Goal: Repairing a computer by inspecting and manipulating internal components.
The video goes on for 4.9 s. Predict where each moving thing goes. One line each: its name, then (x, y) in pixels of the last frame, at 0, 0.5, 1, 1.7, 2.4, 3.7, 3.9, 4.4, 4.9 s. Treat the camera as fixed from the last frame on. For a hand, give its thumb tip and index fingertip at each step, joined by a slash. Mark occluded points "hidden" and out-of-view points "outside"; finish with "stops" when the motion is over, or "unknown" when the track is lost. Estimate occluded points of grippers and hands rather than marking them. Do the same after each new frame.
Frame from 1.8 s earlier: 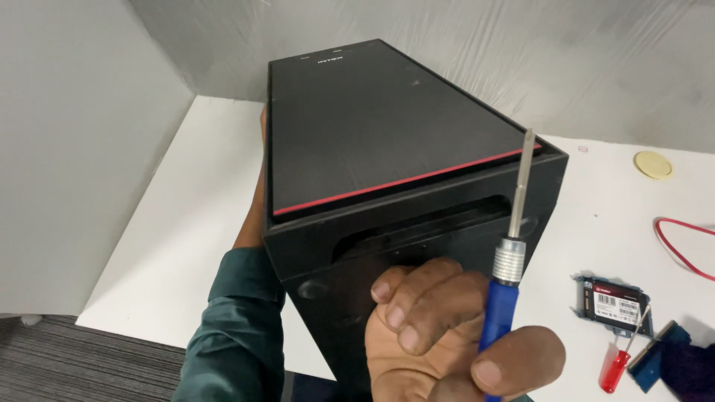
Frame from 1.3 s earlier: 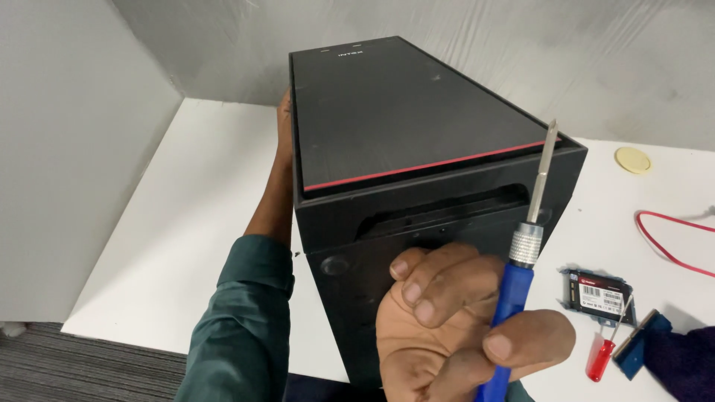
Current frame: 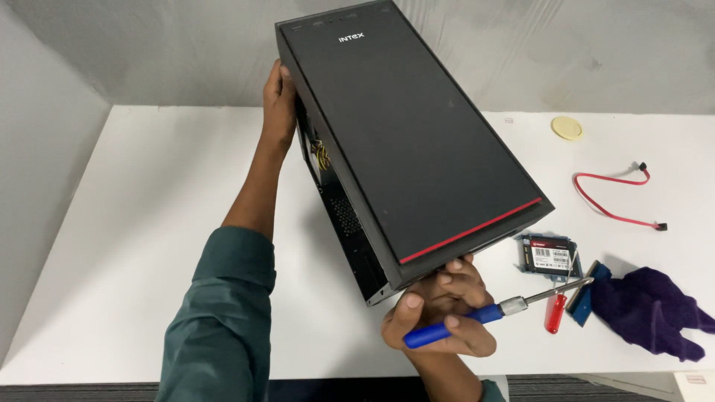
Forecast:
black computer tower case: (397, 156) (420, 159) (423, 162) (423, 161) (417, 153) (451, 168) (435, 180) (398, 193) (400, 194)
blue-handled screwdriver: (494, 312) (533, 245) (542, 242) (598, 224) (615, 304) (577, 293) (554, 294) (528, 311) (524, 279)
left hand: (286, 65)/(307, 62) (412, 294)/(425, 265) (464, 285)/(442, 273) (461, 287)/(434, 281) (432, 281)/(409, 279) (448, 279)/(424, 277) (447, 290)/(427, 291) (415, 303)/(394, 303) (429, 313)/(430, 306)
right hand: (417, 292)/(454, 314) (466, 266)/(516, 281) (478, 228)/(512, 274) (484, 254)/(535, 257) (691, 377)/(613, 294) (583, 264)/(566, 253) (554, 269)/(537, 266) (504, 287)/(523, 300) (510, 259)/(519, 247)

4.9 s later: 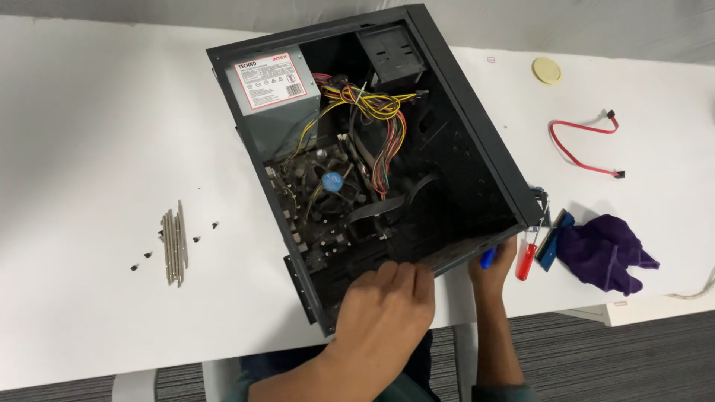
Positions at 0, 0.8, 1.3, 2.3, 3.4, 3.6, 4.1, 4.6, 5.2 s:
black computer tower case: (371, 165) (346, 164) (360, 171) (367, 177) (361, 176) (362, 174) (359, 171) (364, 160) (364, 160)
blue-handled screwdriver: (492, 250) (508, 154) (520, 147) (507, 171) (444, 87) (444, 86) (446, 86) (409, 164) (398, 147)
bundle of yellow, red and black power wires: (371, 105) (371, 105) (371, 105) (327, 145) (324, 143) (324, 139) (325, 139) (338, 138) (338, 138)
left hand: (407, 297)/(409, 289) (447, 325)/(442, 247) (401, 287)/(399, 280) (381, 94)/(373, 97) (371, 91)/(378, 103) (374, 88)/(380, 101) (373, 97)/(379, 100) (396, 231)/(380, 230) (400, 232)/(377, 225)
right hand: (479, 231)/(488, 219) (482, 138)/(482, 126) (502, 132)/(507, 151) (465, 172)/(485, 157) (414, 105)/(417, 72) (418, 106)/(419, 73) (417, 105)/(416, 69) (398, 167)/(370, 165) (388, 158)/(380, 153)

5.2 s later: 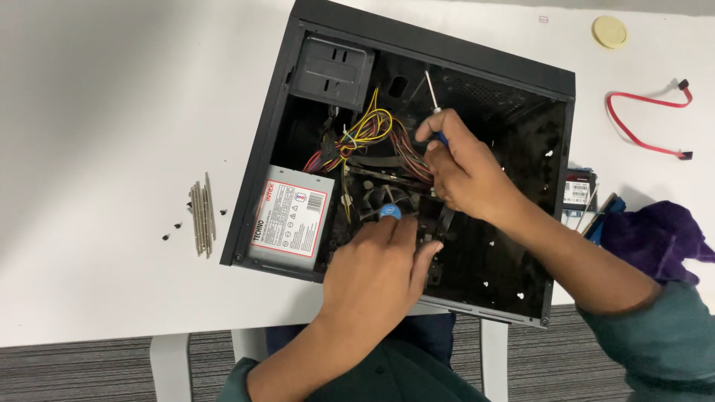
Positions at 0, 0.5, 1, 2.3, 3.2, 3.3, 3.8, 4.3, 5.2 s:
black computer tower case: (404, 165) (404, 165) (417, 166) (426, 165) (429, 167) (429, 167) (429, 168) (431, 166) (423, 164)
blue-handled screwdriver: (442, 132) (413, 246) (485, 263) (514, 298) stops
red-handled screwdriver: (582, 223) (582, 223) (582, 223) (623, 289) (433, 137) (434, 134) (433, 121) (431, 112) (424, 106)
left hand: (435, 247)/(408, 232) (379, 209)/(399, 198) (337, 233)/(325, 221) (401, 294)/(384, 270) (406, 294)/(384, 275) (407, 294)/(387, 271) (407, 293)/(385, 275) stops
right hand: (430, 149)/(421, 142) (417, 259)/(403, 256) (495, 257)/(506, 247) (605, 293)/(610, 303) (426, 157)/(427, 165) (425, 154)/(427, 162) (430, 131)/(425, 140) (420, 117)/(427, 125) (413, 96)/(407, 124)

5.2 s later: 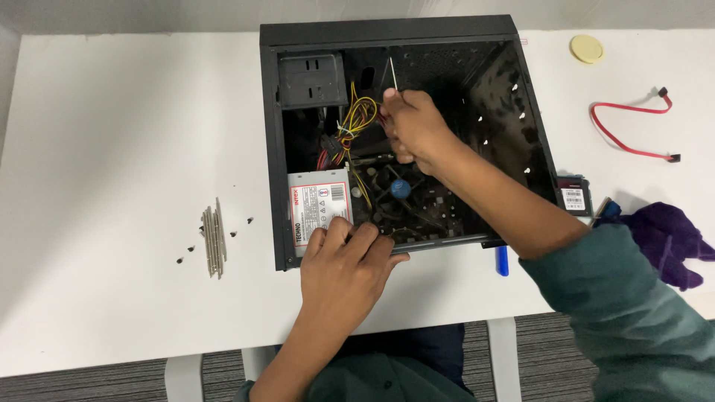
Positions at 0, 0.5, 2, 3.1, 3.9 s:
red-handled screwdriver: (398, 98) (397, 96) (446, 89) (418, 32) outside
left hand: (406, 263)/(381, 253) (406, 262)/(383, 251) (415, 216)/(379, 191) (362, 39)/(337, 2) (379, 18)/(354, 14)
right hand: (387, 92)/(386, 118) (382, 81)/(385, 107) (431, 97)/(448, 103) (407, 38)/outside outside

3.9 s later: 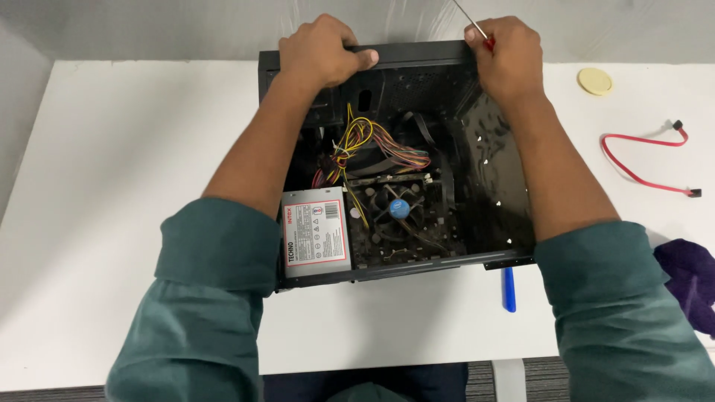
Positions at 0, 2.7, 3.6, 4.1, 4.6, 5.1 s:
red-handled screwdriver: (484, 36) (426, 103) (415, 170) (411, 168) (447, 110) (431, 106)
bundle of yellow, red and black power wires: (355, 136) (355, 136) (364, 137) (379, 133) (382, 159) (369, 157)
right hand: (466, 33)/(472, 34) (426, 103)/(414, 113) (424, 178)/(406, 181) (421, 175)/(412, 173) (434, 112)/(438, 107) (401, 118)/(394, 85)

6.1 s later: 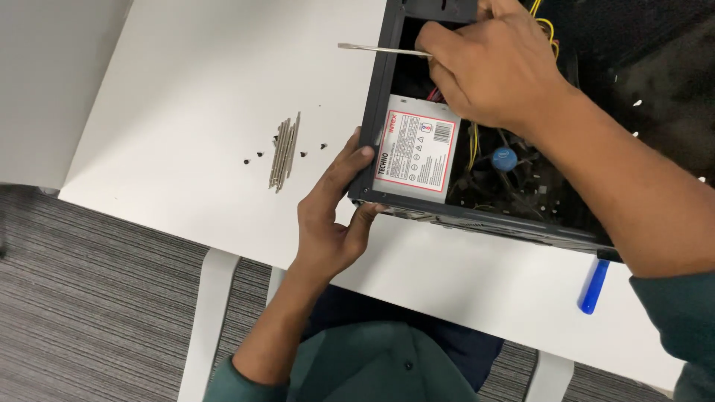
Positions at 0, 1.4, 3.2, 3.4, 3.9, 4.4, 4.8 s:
black computer tower case: (547, 106) (542, 109) (533, 113) (543, 106) (542, 114) (556, 122) (565, 110)
red-handled screwdriver: (428, 55) (424, 48) hidden hidden (470, 203) (475, 191) (447, 72)
bundle of yellow, red and black power wires: (538, 36) (534, 33) (425, 85) (435, 76) (497, 58) stops
left hand: (387, 199)/(365, 149) (386, 198)/(389, 187) (396, 205)/(328, 152) (398, 199)/(357, 159) (400, 193)/(358, 160) (404, 204)/(366, 136) (398, 195)/(363, 146)
right hand: (438, 61)/(442, 55) (442, 50)/(435, 47) (432, 24)/(448, 52) (445, 24)/(456, 47) (454, 184)/(473, 208) (460, 183)/(475, 203) (452, 78)/(441, 50)

